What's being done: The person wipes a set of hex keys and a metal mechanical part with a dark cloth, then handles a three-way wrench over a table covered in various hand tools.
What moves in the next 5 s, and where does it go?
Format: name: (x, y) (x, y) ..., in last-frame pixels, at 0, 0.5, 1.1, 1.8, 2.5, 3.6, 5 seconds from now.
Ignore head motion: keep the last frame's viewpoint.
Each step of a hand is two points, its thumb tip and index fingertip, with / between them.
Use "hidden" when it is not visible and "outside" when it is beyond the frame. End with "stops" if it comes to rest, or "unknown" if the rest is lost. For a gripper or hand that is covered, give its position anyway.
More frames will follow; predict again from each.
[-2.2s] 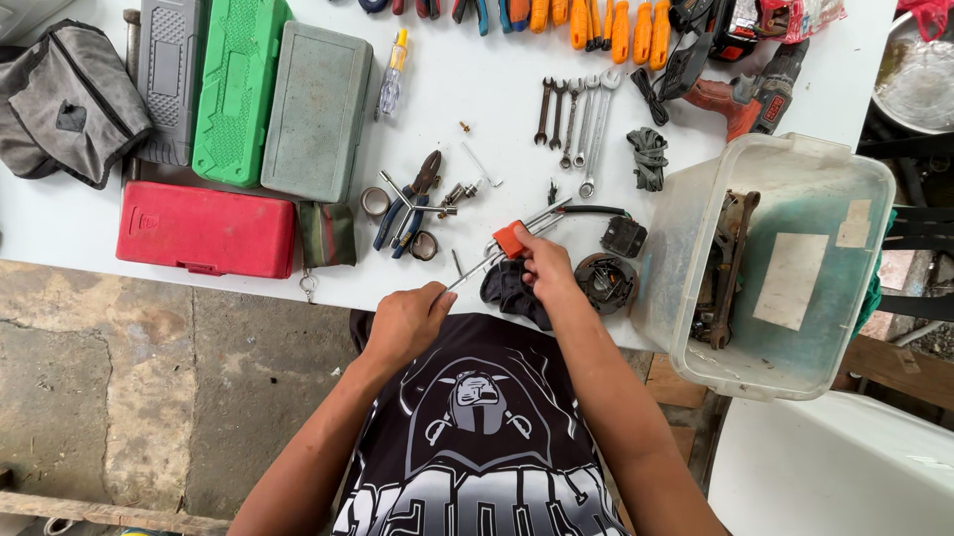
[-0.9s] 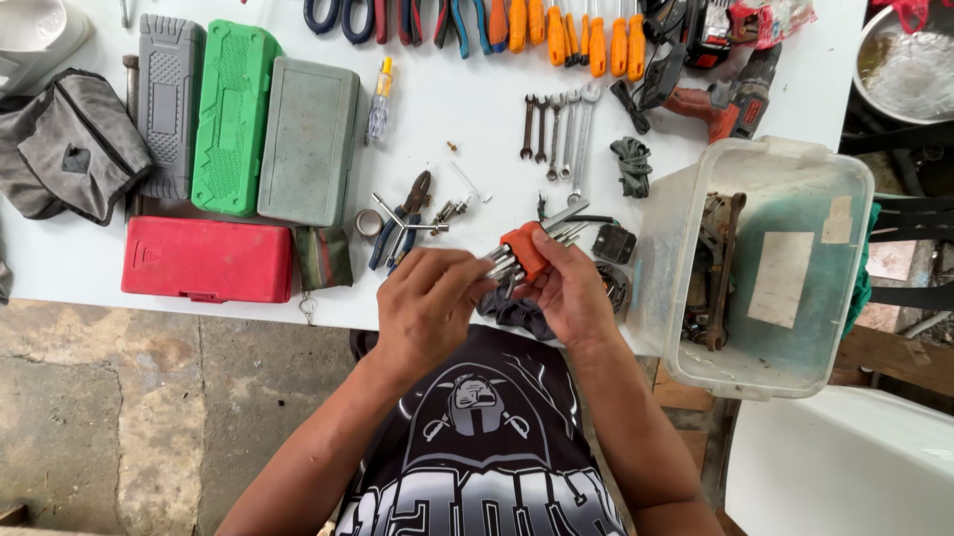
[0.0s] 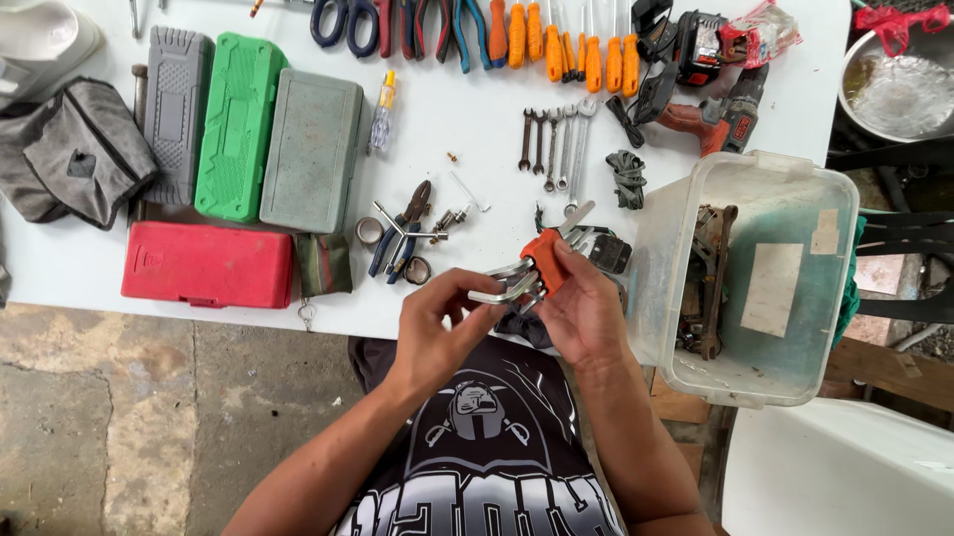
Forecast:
hex key set in orange holder: (544, 261) (543, 263) (544, 264) (496, 245) stops
dark cloth: (522, 323) (522, 323) (522, 323) (522, 323) (522, 323) (588, 307) (595, 282)
long silver hex key: hidden hidden hidden (426, 285) (475, 287) (580, 315) (595, 294)
left hand: (495, 309)/(489, 286) (501, 295)/(478, 286) (500, 289)/(501, 296) (395, 308)/(402, 293) (441, 312)/(456, 318) (545, 362)/(538, 337) (566, 337)/(557, 307)
right hand: (569, 247)/(546, 241) (570, 256)/(548, 252) (565, 259)/(550, 226) (503, 236)/(507, 238) (529, 293)/(530, 299) (613, 307)/(596, 281) (605, 300)/(587, 283)

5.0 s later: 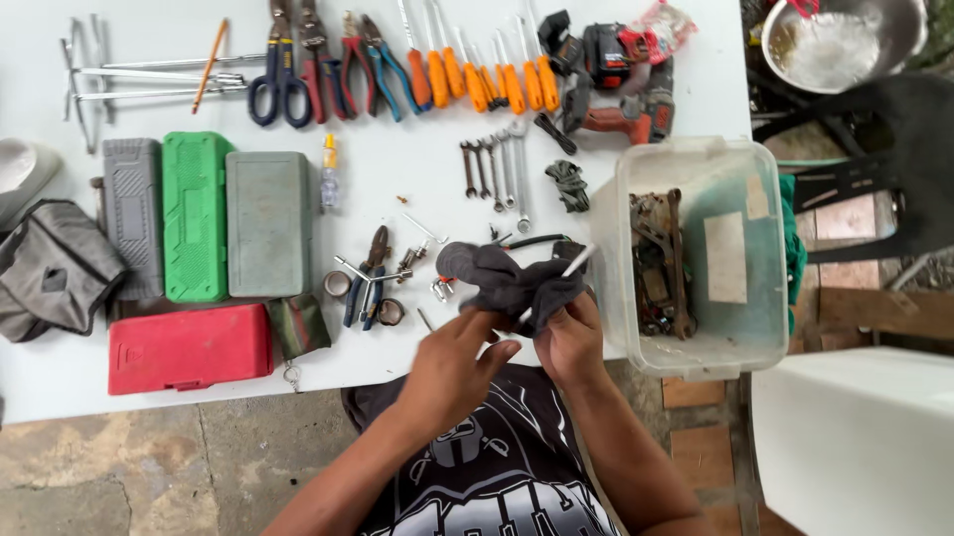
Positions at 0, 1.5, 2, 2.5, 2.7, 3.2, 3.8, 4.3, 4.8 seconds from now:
hex key set in orange holder: (446, 278) (446, 278) (446, 278) (446, 278) (446, 278) (446, 278) (457, 255) (480, 259) (454, 281)
dark cloth: (519, 283) (517, 285) (503, 311) (504, 310) (505, 309) (473, 319) (487, 327) stops
long silver hex key: (544, 296) (494, 273) (490, 272) (510, 300) (520, 315) (391, 256) (402, 297) (434, 300) hidden
left hand: (518, 342)/(506, 314) (459, 279)/(459, 276) (465, 255)/(463, 253) (528, 340)/(509, 305) (477, 377)/(499, 319) (386, 278)/(383, 283) (394, 313)/(388, 310) (420, 317)/(415, 309) (469, 297)/(435, 272)
right hand: (559, 300)/(540, 287) (542, 276)/(527, 261) (542, 299)/(536, 273) (496, 297)/(493, 292) (517, 291)/(496, 291) (502, 330)/(489, 305) (470, 248)/(456, 249) (502, 255)/(481, 255) (477, 289)/(469, 280)

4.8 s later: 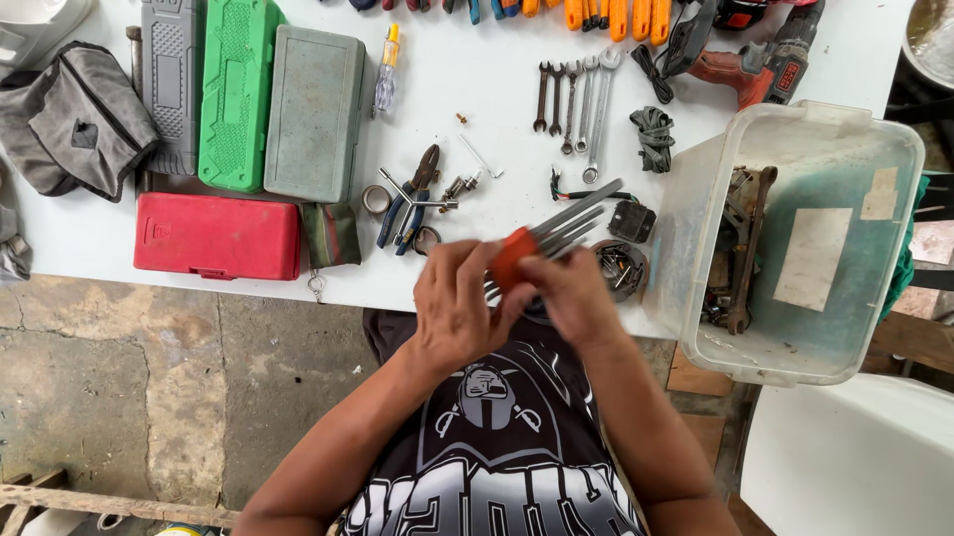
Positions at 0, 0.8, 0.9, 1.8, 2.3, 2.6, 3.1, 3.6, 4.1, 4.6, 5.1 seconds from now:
hex key set in orange holder: (514, 258) (543, 241) (543, 243) (509, 229) (511, 221) stops
dark cloth: (537, 310) (537, 310) (537, 310) (537, 310) (537, 310) (537, 310) (539, 280) (553, 286) (585, 270) (584, 250) (545, 295)
long silver hex key: hidden hidden hidden (462, 282) (476, 301) (465, 260) (488, 236) (551, 274) (552, 302) (558, 283) (551, 270)
left hand: (526, 276)/(493, 242) (503, 268)/(485, 269) (495, 264)/(483, 267) (413, 302)/(416, 291) (417, 322)/(422, 306) (416, 283)/(443, 294) (456, 281)/(470, 297) (517, 310)/(516, 309) (535, 335)/(521, 340) (526, 320)/(531, 322) (503, 286)/(537, 258)
right hand: (527, 259)/(517, 244) (562, 240)/(541, 233) (561, 238)/(543, 228) (520, 227)/(517, 231) (519, 241)/(536, 248) (524, 292)/(534, 293) (573, 268)/(563, 278) (549, 310)/(535, 295) (603, 249)/(584, 255) (603, 238)/(582, 232) (564, 282)/(551, 272)

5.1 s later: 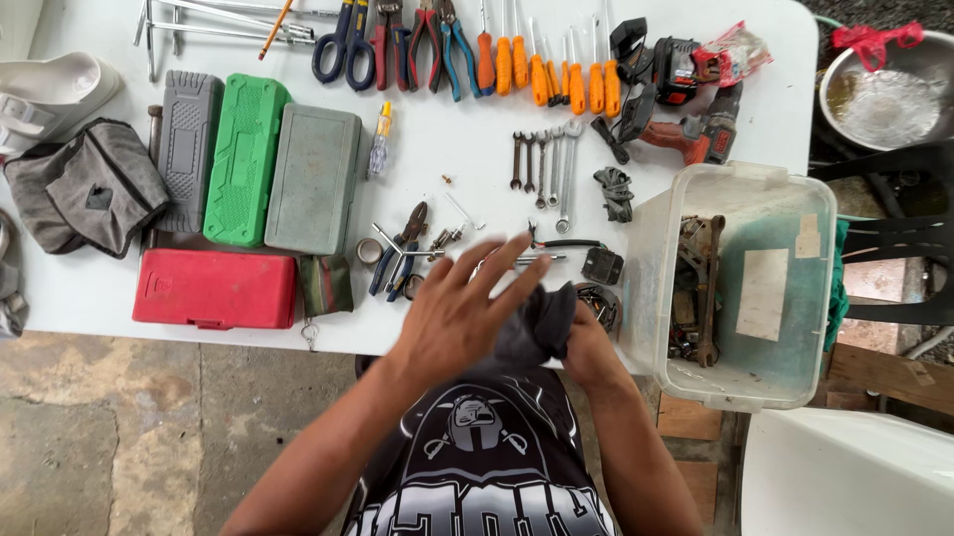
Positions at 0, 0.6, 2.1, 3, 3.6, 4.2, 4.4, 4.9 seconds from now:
hex key set in orange holder: (500, 258) (500, 258) (500, 258) (522, 280) (524, 289) (537, 280) (543, 300) (533, 276)
dark cloth: (534, 325) (590, 281) (482, 319) (489, 317) stops
long silver hex key: (537, 296) (528, 283) (395, 275) (494, 303) hidden hidden hidden hidden
left hand: (495, 304)/(523, 276) (502, 310)/(482, 326) (402, 293)/(392, 284) (481, 325)/(477, 314) (504, 336)/(499, 304) (506, 338)/(472, 279) (501, 339)/(505, 303) (506, 338)/(494, 302)
right hand: (550, 315)/(538, 306) (601, 284)/(593, 294) (533, 346)/(520, 314) (541, 272)/(525, 275) (546, 281)/(529, 285) (558, 269)/(532, 273) (566, 300)/(515, 276) (543, 274)/(512, 245)

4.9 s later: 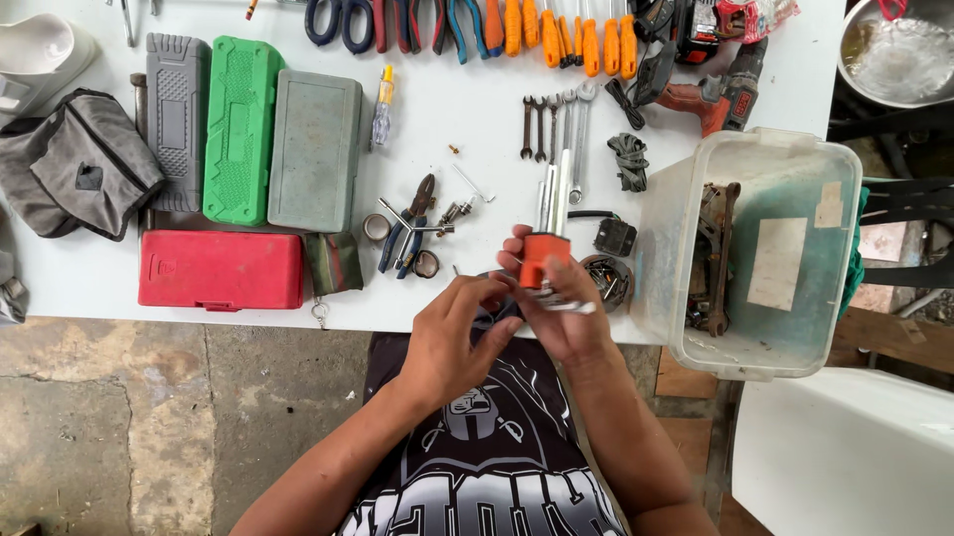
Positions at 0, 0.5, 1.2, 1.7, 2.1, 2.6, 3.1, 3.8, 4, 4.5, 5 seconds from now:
hex key set in orange holder: (544, 259) (528, 276) (531, 270) (562, 253) (575, 250) (572, 235) (589, 230) (597, 228) (592, 230) (585, 242) (574, 244)
left hand: (516, 322)/(504, 287) (478, 286)/(486, 289) (488, 304)/(482, 266) (529, 310)/(505, 249) (533, 289)/(526, 251) (544, 291)/(524, 268) (545, 284)/(544, 269) (538, 273)/(512, 248) (533, 264)/(524, 241) (529, 249)/(536, 261) (523, 247)/(531, 255)
right hand: (555, 257)/(519, 224) (531, 278)/(527, 245) (526, 271)/(538, 235) (560, 256)/(569, 222) (576, 250)/(583, 214) (556, 253)/(584, 201) (572, 241)/(598, 195) (585, 232)/(612, 194) (580, 237)/(604, 198) (568, 253)/(580, 216) (556, 252)/(562, 222)

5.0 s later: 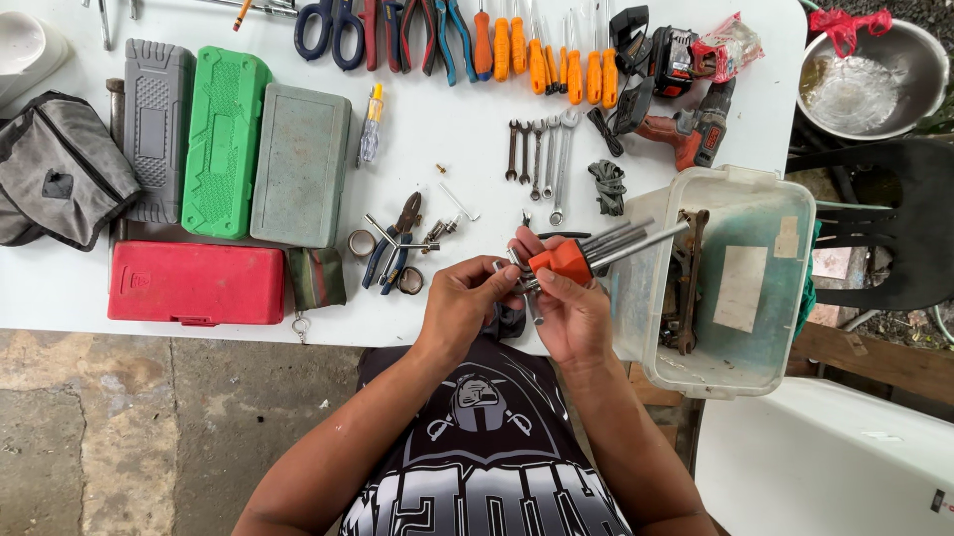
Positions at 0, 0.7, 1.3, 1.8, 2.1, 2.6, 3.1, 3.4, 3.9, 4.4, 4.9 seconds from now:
left hand: (513, 267)/(519, 274) (519, 266)/(518, 266) (510, 263)/(510, 259) (534, 304)/(537, 281) (534, 299)/(540, 275) (528, 286)/(527, 270) (516, 260)/(505, 250) (509, 255)/(507, 255) (517, 247)/(514, 247) (537, 296)/(535, 271) (538, 302)/(535, 294)
right hand: (545, 273)/(551, 243) (549, 270)/(548, 246) (539, 274)/(541, 250) (557, 252)/(562, 230) (556, 248)/(563, 226) (555, 255)/(568, 234) (549, 265)/(563, 241) (536, 269)/(543, 244) (566, 247)/(540, 235) (586, 245)/(539, 248) (592, 239)/(534, 255)

